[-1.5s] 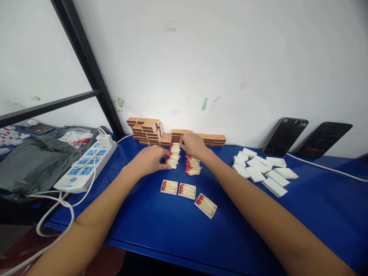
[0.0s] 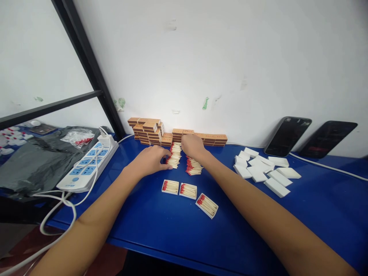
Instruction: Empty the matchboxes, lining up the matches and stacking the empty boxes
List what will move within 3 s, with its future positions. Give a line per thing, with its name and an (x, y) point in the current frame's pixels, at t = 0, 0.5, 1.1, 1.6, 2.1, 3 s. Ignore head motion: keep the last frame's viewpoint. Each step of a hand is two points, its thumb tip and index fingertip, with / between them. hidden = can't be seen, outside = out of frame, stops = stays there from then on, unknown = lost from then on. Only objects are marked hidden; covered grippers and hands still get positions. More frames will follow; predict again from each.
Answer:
right hand: (186, 143)/(184, 143) (185, 143)/(184, 143) (183, 145)/(182, 146) (183, 145)/(182, 146) (180, 147)/(182, 146) (177, 151)/(179, 149)

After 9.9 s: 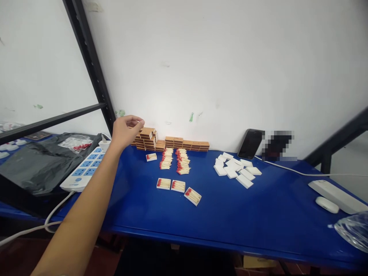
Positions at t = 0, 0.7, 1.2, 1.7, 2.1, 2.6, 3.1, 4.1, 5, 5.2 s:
white matchbox tray: (193, 196) (192, 194) (199, 166) (195, 155) (196, 153) (194, 151) (195, 152) (214, 150) hidden hidden
left hand: (145, 124)/(144, 125) (157, 145)/(158, 144) (158, 148)/(158, 147) (158, 148)/(159, 148) (159, 148)/(159, 149) stops

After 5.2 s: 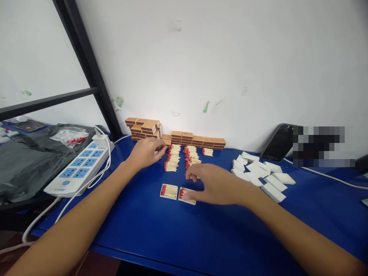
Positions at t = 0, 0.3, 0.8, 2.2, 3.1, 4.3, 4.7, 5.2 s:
white matchbox tray: (187, 195) (203, 198) (212, 163) (209, 153) (210, 153) hidden hidden hidden
right hand: (188, 194)/(191, 182) (206, 205)/(209, 194) (215, 167)/(214, 160) (214, 151)/(212, 149) (212, 156)/(210, 150) (184, 178)/(185, 172) (178, 197)/(177, 190) (178, 207)/(173, 188)

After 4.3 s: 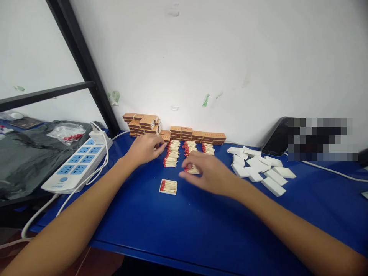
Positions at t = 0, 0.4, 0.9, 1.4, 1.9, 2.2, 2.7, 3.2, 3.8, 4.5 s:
white matchbox tray: (168, 186) (172, 185) (173, 190) (203, 160) (210, 160) (212, 156) (210, 153) (210, 153) (213, 151) hidden
right hand: (184, 173)/(185, 167) (177, 192)/(176, 185) (177, 202)/(172, 184) (204, 168)/(206, 160) (212, 164)/(212, 158) (213, 160)/(211, 157) (211, 150)/(212, 147) (210, 156)/(210, 149) (212, 155)/(213, 148) (213, 171)/(217, 164)

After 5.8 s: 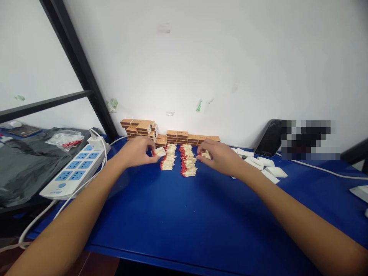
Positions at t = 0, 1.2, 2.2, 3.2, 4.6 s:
white matchbox tray: (159, 153) (208, 166) (205, 158) (206, 159) hidden
left hand: (159, 158)/(155, 155) (173, 153)/(173, 142) (170, 151)/(171, 144) (170, 151)/(171, 145) (164, 146)/(166, 138)
right hand: (199, 157)/(199, 155) (209, 171)/(208, 165) (209, 154)/(208, 151) (208, 160)/(208, 155) (210, 165)/(213, 164)

